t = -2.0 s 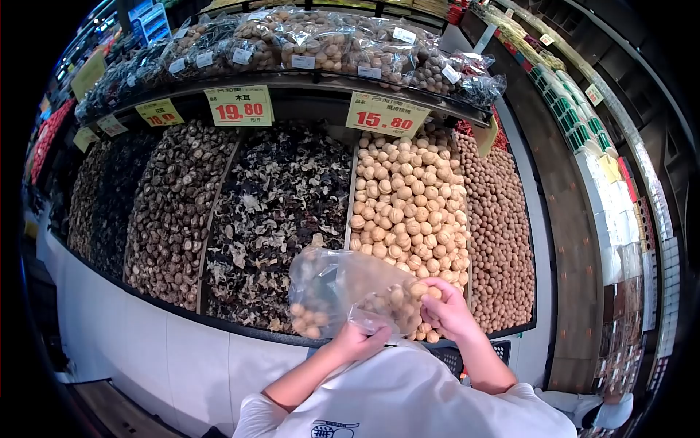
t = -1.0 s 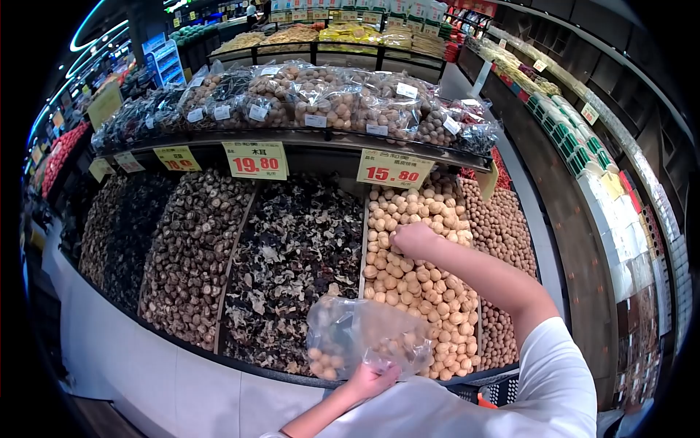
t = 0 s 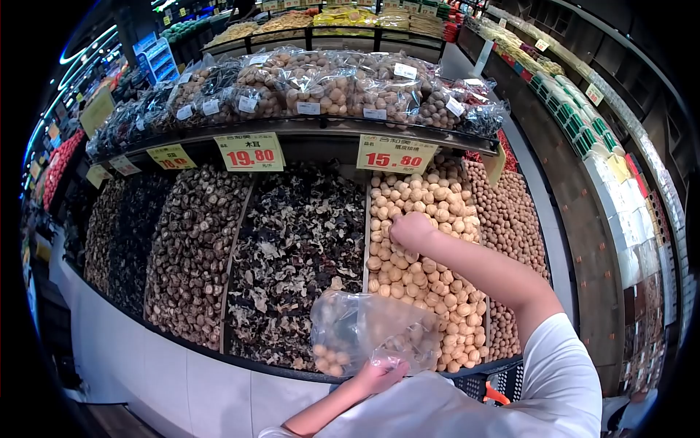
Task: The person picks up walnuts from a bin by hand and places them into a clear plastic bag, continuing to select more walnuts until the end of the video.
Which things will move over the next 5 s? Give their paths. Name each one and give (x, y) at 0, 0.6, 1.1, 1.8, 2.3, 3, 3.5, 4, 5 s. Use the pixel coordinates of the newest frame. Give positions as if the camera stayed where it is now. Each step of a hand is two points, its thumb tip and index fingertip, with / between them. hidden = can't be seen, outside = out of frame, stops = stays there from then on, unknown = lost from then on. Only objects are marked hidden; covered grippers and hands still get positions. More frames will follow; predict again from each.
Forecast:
clear plastic bag: (372, 333) (373, 333) (373, 333) (376, 336) (376, 336) (375, 335) (375, 337) (372, 338) (360, 349)
handful of walnuts: (330, 359) (331, 359) (329, 359) (333, 362) (333, 362) (332, 362) (333, 363) (329, 365) (320, 379)
right hand: (403, 237)/(403, 236) (397, 239)/(395, 235) (414, 253)/(412, 241) (440, 298)/(441, 291) (459, 289)/(460, 274) (467, 269)/(463, 263) (442, 264)/(445, 247) (451, 309)/(453, 303) (334, 365)/(320, 356)

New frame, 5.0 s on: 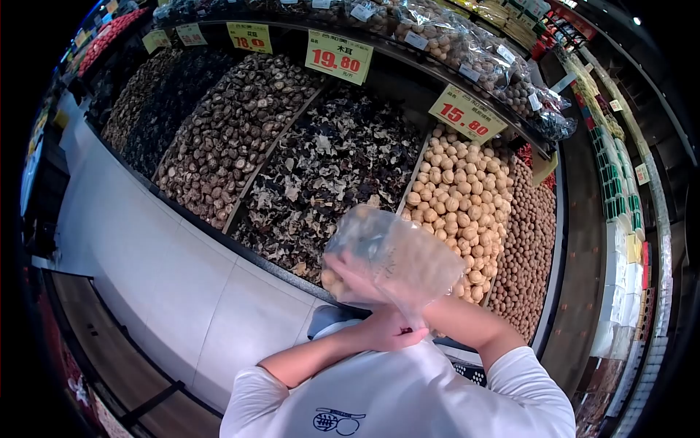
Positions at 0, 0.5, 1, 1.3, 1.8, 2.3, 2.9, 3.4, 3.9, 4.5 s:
clear plastic bag: (388, 263) (394, 266) (400, 266) (405, 266) (415, 277) (427, 282) (430, 285) stops
handful of walnuts: (334, 281) (335, 281) (336, 274) (357, 272) (477, 310) (479, 297) hidden hidden hidden hidden
walnut: hidden hidden hidden hidden hidden hidden hidden (477, 278) (501, 297) hidden
left hand: (422, 331)/(407, 336) (427, 336)/(411, 339) (429, 331)/(421, 336) (428, 325)/(424, 332) (420, 316)/(415, 328) (424, 307)/(420, 319) (424, 309)/(420, 323) (423, 310)/(417, 324) (425, 316)/(420, 330) (429, 315)/(423, 329)
right hand: (341, 281)/(332, 265) (338, 292)/(325, 266) (343, 275)/(333, 267) (364, 287)/(357, 270) (482, 300)/(472, 283) (478, 294)/(480, 283) (488, 290)/(487, 279) (472, 285)/(480, 272) (512, 279)/(504, 282) (485, 279)/(493, 265)

